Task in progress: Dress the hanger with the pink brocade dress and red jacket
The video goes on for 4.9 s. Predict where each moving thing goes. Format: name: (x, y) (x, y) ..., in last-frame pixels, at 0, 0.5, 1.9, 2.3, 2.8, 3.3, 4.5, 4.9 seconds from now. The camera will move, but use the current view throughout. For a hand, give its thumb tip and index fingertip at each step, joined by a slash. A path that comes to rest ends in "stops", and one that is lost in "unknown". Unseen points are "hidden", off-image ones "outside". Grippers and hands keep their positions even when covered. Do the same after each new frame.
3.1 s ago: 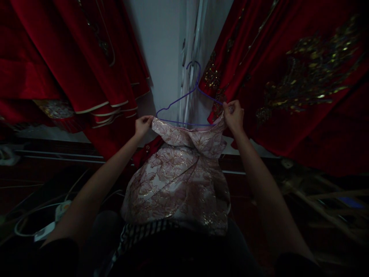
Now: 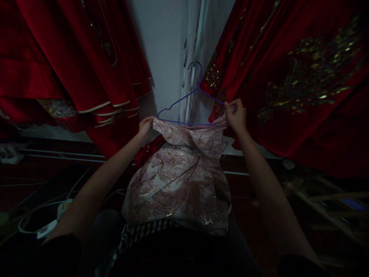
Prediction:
red jacket with jeweled clasps: (148, 151) (148, 151) (149, 130) (168, 130) (168, 129) (178, 122) (185, 126) (187, 127)
left hand: (154, 118)/(154, 118) (169, 107)/(168, 108) (159, 91)/(156, 97) (192, 90)/(188, 90) (174, 100)/(173, 105) (172, 107)/(170, 109) (173, 113)/(170, 111) (182, 130)/(185, 127)
right hand: (226, 102)/(229, 106) (224, 104)/(227, 108) (223, 105)/(225, 110) (221, 104)/(223, 112) (191, 126)/(194, 128) (216, 103)/(224, 102) (205, 126)/(208, 123) (185, 127)/(187, 125)

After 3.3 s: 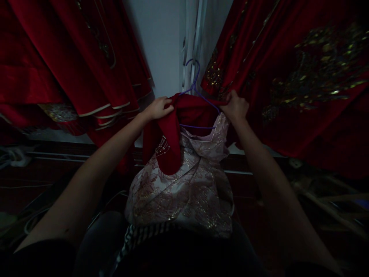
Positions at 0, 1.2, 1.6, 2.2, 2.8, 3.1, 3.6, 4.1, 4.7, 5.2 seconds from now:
red jacket with jeweled clasps: (179, 123) (185, 127) (188, 128) stops
left hand: (172, 107)/(170, 109) (173, 114)/(170, 111) (183, 131)/(186, 128) (183, 131)/(180, 129) (186, 134)/(187, 130) (188, 132)/(188, 130) (188, 133)/(189, 132) (190, 133)/(190, 132) (193, 130)/(197, 133) (174, 137)/(170, 134)
right hand: (217, 102)/(225, 100) (207, 126)/(210, 124) (186, 128)/(188, 126) (189, 132)/(192, 127) (191, 129)/(191, 127) (191, 129)/(190, 123) (191, 131)/(190, 123) (190, 138)/(194, 124) (205, 148)/(208, 145) (189, 148)/(193, 142)

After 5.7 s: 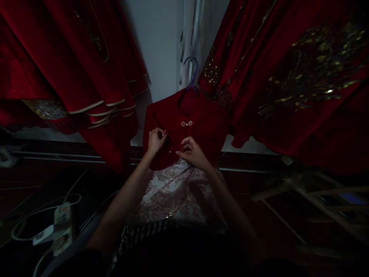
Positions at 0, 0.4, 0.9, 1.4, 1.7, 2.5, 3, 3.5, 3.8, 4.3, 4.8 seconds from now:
left hand: (167, 133)/(164, 133) (166, 133)/(163, 133) (168, 136)/(167, 133) (167, 136)/(167, 133) (168, 137)/(167, 134) (172, 156)/(168, 153) (178, 158)/(177, 154) (176, 157)/(176, 153) (177, 158)/(176, 153) (176, 158)/(175, 153) (178, 159)/(178, 155)
right hand: (178, 153)/(183, 145) (175, 147)/(182, 140) (170, 137)/(170, 132) (172, 134)/(170, 132) (172, 133)/(170, 133) (188, 152)/(186, 148) (186, 155)/(188, 153) (182, 153)/(181, 151) (181, 154)/(179, 151) (179, 155)/(178, 151) (179, 157)/(179, 152)

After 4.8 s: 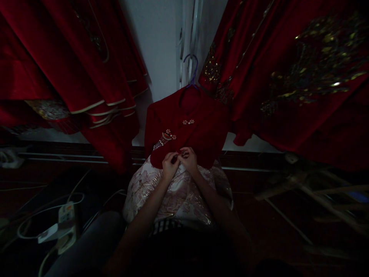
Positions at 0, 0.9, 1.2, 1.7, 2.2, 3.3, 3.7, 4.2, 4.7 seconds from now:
left hand: (179, 158)/(179, 154) (180, 157)/(179, 154) (180, 157)/(179, 154) (179, 156)/(178, 155) (168, 139)/(172, 139) (173, 133)/(173, 135) (172, 133)/(172, 135) (173, 133)/(171, 135) (190, 125)/(189, 121)

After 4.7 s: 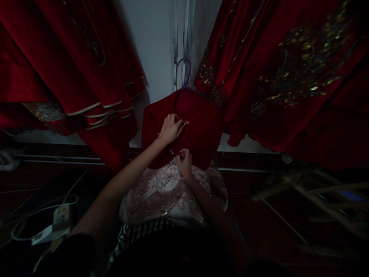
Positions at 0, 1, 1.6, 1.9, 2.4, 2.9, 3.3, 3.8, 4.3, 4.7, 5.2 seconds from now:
red jacket with jeweled clasps: (183, 128) (180, 119) (181, 110) (179, 117) (153, 151) (152, 156) stops
left hand: (185, 126)/(184, 123) (166, 118)/(161, 104) (142, 108)/(146, 105) unknown
right hand: (179, 156)/(180, 153) (180, 111)/(194, 106) (210, 104)/(212, 107) (213, 101)/(217, 110) (217, 109)/(219, 111) (218, 108)/(216, 107) (226, 107)/(224, 107) (227, 124)/(224, 124) (238, 117)/(236, 117) (237, 115)/(235, 115) (221, 101)/(219, 103)

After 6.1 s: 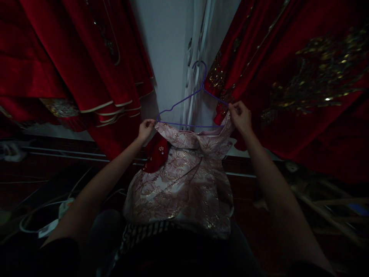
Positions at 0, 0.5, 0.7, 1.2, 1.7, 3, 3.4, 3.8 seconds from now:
red jacket with jeweled clasps: (157, 154) (157, 154) (157, 154) (157, 154) (157, 154) (169, 133) (168, 128) (166, 130)
left hand: (155, 121)/(155, 123) (160, 121)/(160, 125) (158, 123)/(159, 127) (159, 117)/(160, 118) (167, 128)/(158, 118) (185, 96)/(182, 98) (174, 101)/(171, 106) (175, 105)/(168, 111)
right hand: (230, 104)/(230, 109) (231, 105)/(231, 109) (231, 104)/(231, 109) (231, 105)/(232, 110) (229, 106)/(229, 112) (215, 109)/(225, 116) (192, 126)/(192, 131) (192, 125)/(196, 124)

